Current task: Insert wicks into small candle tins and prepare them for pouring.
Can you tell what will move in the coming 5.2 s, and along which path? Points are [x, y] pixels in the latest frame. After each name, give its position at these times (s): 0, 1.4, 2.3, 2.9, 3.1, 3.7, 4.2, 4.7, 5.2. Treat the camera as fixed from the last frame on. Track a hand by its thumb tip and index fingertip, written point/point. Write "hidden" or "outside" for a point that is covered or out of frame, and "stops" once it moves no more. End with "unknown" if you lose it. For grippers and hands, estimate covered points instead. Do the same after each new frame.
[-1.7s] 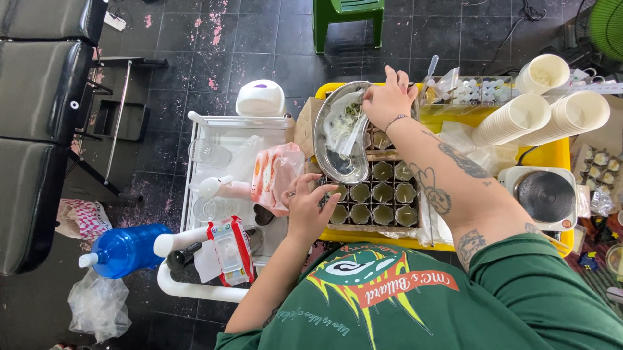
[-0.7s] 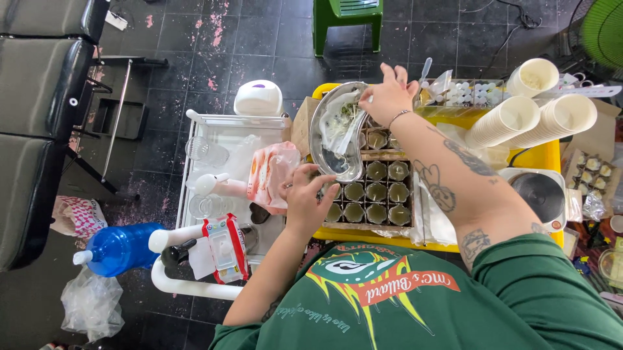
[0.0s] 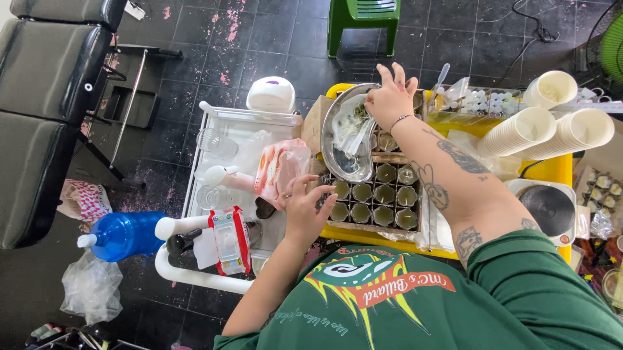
short white candle wick: [367, 103] [425, 216] [436, 244] [381, 216] [380, 213] [375, 209] [374, 210] [361, 217] [361, 217]
left hand: [335, 198]/[333, 190] [423, 224]/[424, 221] [436, 253]/[435, 250] [383, 218]/[380, 216] [383, 216]/[381, 214] [381, 212]/[380, 212] [383, 216]/[383, 213] [371, 213]/[366, 206] [355, 192]/[352, 182]
right hand: [369, 109]/[369, 108] [431, 217]/[436, 217] [444, 246]/[440, 239] [458, 251]/[449, 244] [459, 252]/[450, 246] [460, 250]/[452, 244] [461, 250]/[452, 242] [462, 234]/[454, 227] [393, 138]/[395, 135]

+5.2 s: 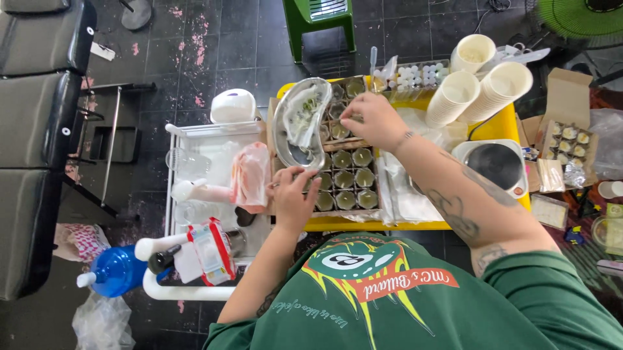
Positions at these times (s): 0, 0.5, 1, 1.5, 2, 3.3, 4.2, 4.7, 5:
short white candle wick: hidden hidden hidden hidden [327, 102] [294, 118] [320, 125] [361, 148] [362, 153]
white wick with metal tab: hidden hidden hidden hidden hidden [289, 121] [298, 135] [301, 153] [296, 150]
left hand: [318, 181]/[315, 173] [320, 186]/[318, 173] [320, 190]/[319, 176] [320, 190]/[319, 175] [319, 187]/[317, 172] [300, 133]/[292, 125] [300, 139]/[294, 137] [304, 159]/[296, 159] [292, 159]/[292, 153]
right hand: [343, 124]/[345, 121] [331, 104]/[327, 98] [331, 99]/[331, 95] [332, 103]/[331, 100] [328, 108]/[328, 101] [301, 119]/[299, 124] [330, 127]/[326, 132] [366, 157]/[354, 149] [366, 162]/[358, 157]

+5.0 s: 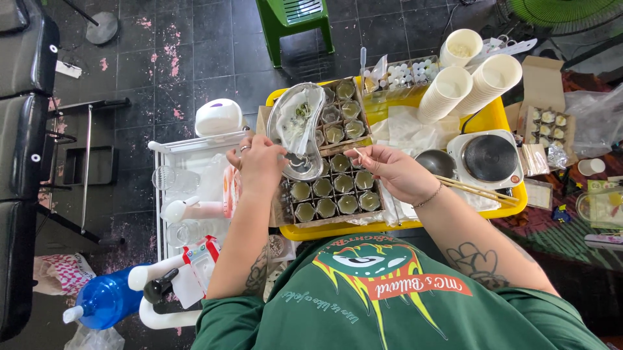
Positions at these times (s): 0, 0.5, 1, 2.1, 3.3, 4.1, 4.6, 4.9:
short white candle wick: [358, 153] [349, 179] [368, 194] [326, 209] [313, 208] [312, 208] hidden hidden
left hand: [287, 166]/[286, 160] [343, 185]/[341, 166] [361, 195]/[360, 189] [329, 212]/[325, 210] [324, 209]/[323, 208] [324, 209]/[325, 209] [319, 213]/[324, 210] [305, 210]/[318, 200]
right hand: [364, 161]/[355, 157] [358, 184]/[359, 187] [376, 203]/[364, 203] [415, 200]/[398, 198] [418, 204]/[402, 203] [416, 204]/[401, 204] [413, 198]/[398, 198] [401, 188]/[387, 186]

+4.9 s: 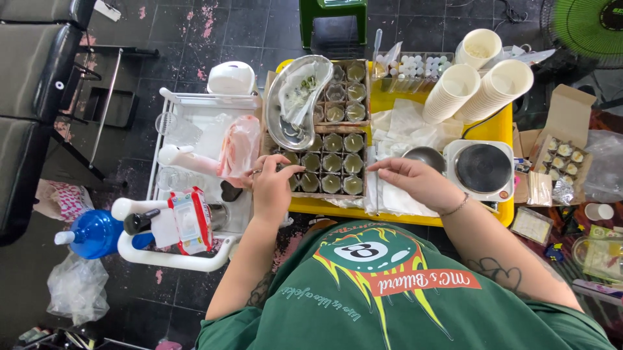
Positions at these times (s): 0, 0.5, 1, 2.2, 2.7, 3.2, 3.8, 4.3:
short white candle wick: hidden hidden hidden [310, 102] [297, 116] [320, 147] [348, 169] [352, 175]
left hand: [286, 178]/[301, 171] [285, 156]/[294, 149] [287, 151]/[292, 141] [286, 148]/[286, 135] [278, 132]/[276, 123] [316, 153]/[317, 149] [342, 176]/[343, 168] [339, 182]/[344, 176]
right hand: [382, 176]/[369, 173] [328, 95]/[330, 91] [323, 103]/[323, 98] [314, 109]/[315, 104] [299, 119]/[302, 114] [330, 149]/[328, 146] [357, 164]/[366, 169] [361, 183]/[360, 169]

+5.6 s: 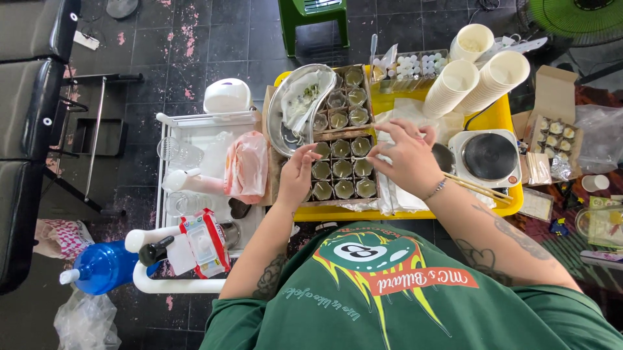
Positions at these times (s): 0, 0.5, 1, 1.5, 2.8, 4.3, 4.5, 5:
short white candle wick: [368, 158] [325, 150] [316, 147] stops
left hand: [310, 156]/[313, 146] [280, 150]/[299, 147] [254, 173]/[279, 164] [260, 172]/[283, 166] [278, 179]/[286, 173] [282, 187]/[285, 180] stops
right hand: [372, 161]/[376, 159] [331, 150]/[338, 149] [329, 150]/[333, 147] [331, 144]/[332, 146] [324, 79]/[326, 78] [325, 92]/[319, 91] [325, 90]/[318, 91] [321, 95]/[316, 98]

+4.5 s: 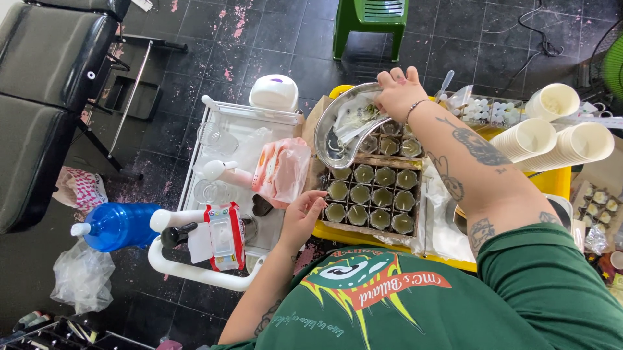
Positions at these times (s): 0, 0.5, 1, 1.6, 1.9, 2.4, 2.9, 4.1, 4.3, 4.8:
short white candle wick: hidden hidden hidden [371, 114] [371, 110] [371, 168] [382, 199] [363, 181] stops
left hand: [321, 202]/[325, 195] [324, 202]/[328, 194] [325, 199]/[328, 191] [331, 167]/[334, 159] [332, 170]/[336, 161] [359, 169]/[372, 166] [378, 204]/[381, 202] [320, 211]/[329, 205] stops
right hand: [387, 114]/[379, 113] [382, 118]/[375, 120] [371, 124]/[368, 120] [372, 120]/[370, 117] [376, 113]/[375, 110] [383, 173]/[382, 168] [409, 197]/[397, 189] [379, 190]/[376, 188] stops

